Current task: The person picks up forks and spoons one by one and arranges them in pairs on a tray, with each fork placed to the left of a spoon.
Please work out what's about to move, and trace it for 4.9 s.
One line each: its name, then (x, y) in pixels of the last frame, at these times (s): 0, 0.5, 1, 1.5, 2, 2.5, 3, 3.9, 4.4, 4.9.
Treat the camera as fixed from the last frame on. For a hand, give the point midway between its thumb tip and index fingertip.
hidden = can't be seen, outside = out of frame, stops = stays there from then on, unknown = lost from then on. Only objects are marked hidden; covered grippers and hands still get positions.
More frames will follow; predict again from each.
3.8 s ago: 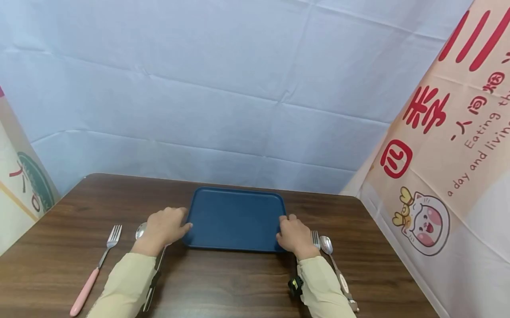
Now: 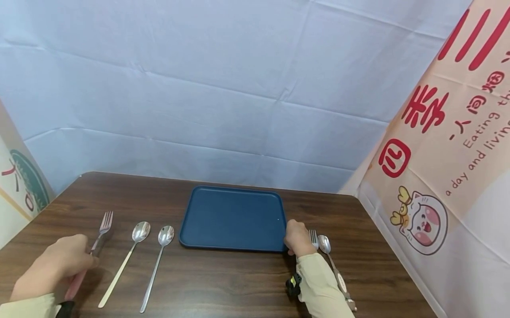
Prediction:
pink-handled fork: (89, 254) (91, 249) (100, 245) (126, 235) (143, 228) (155, 225) (173, 219) (192, 214) stops
left hand: (94, 265) (93, 265) (102, 258) (131, 244) (148, 238) (161, 233) (177, 229) (197, 223) (198, 221) (200, 219)

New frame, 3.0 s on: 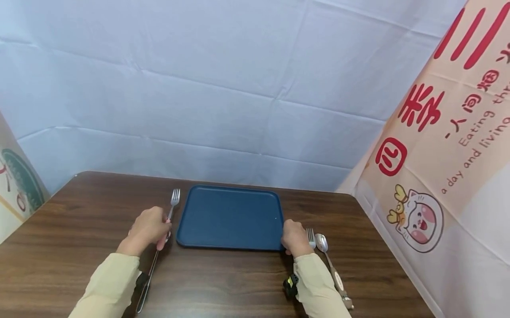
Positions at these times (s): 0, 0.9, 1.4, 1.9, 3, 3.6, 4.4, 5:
pink-handled fork: (169, 219) (189, 214) stops
left hand: (173, 229) (193, 223) (195, 221) (197, 219) (199, 219) (209, 224) (202, 225) (182, 227)

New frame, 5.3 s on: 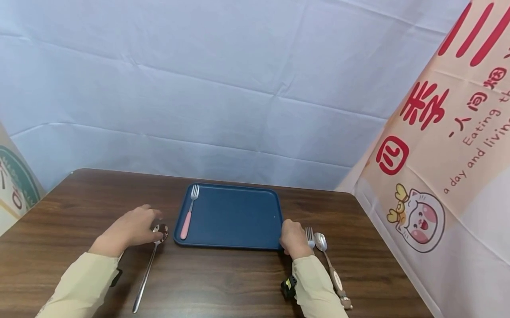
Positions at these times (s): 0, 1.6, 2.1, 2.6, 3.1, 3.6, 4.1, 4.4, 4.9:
left hand: (168, 227) (125, 260) (122, 262) (123, 263) (123, 263) (123, 259) stops

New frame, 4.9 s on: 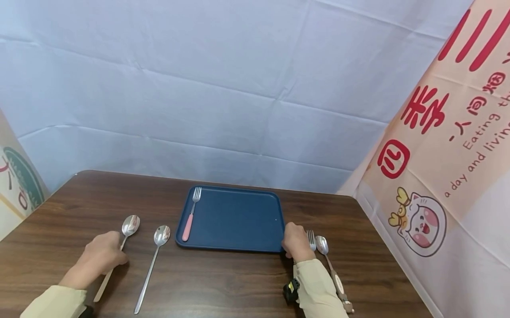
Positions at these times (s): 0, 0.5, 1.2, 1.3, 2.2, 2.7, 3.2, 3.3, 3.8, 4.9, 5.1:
cream-handled spoon: (117, 255) (110, 244) (111, 242) (112, 243) (140, 234) (161, 225) (173, 223) (174, 222) (182, 220) (203, 217) (204, 218)
left hand: (126, 256) (119, 244) (119, 243) (121, 243) (147, 235) (169, 228) (182, 224) (183, 223) (193, 220) (211, 214) (214, 214)

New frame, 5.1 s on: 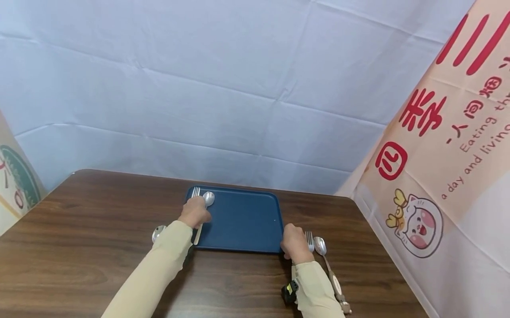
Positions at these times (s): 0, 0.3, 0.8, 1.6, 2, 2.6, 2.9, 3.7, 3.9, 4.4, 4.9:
left hand: (212, 214) (213, 213) (212, 209) (211, 208) (213, 212) (212, 214) (209, 214) (197, 217) (195, 218) (192, 222) (188, 224)

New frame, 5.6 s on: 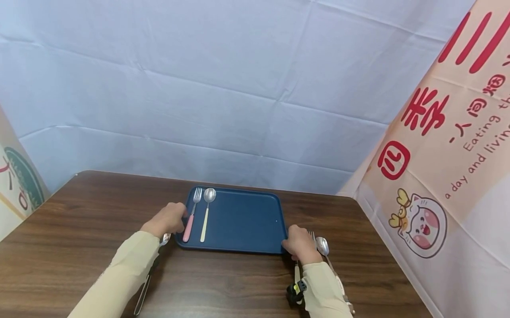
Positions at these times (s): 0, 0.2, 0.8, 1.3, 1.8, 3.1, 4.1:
right hand: (293, 242) (291, 240) (287, 236) (289, 238) (298, 244) (297, 275) (303, 271)

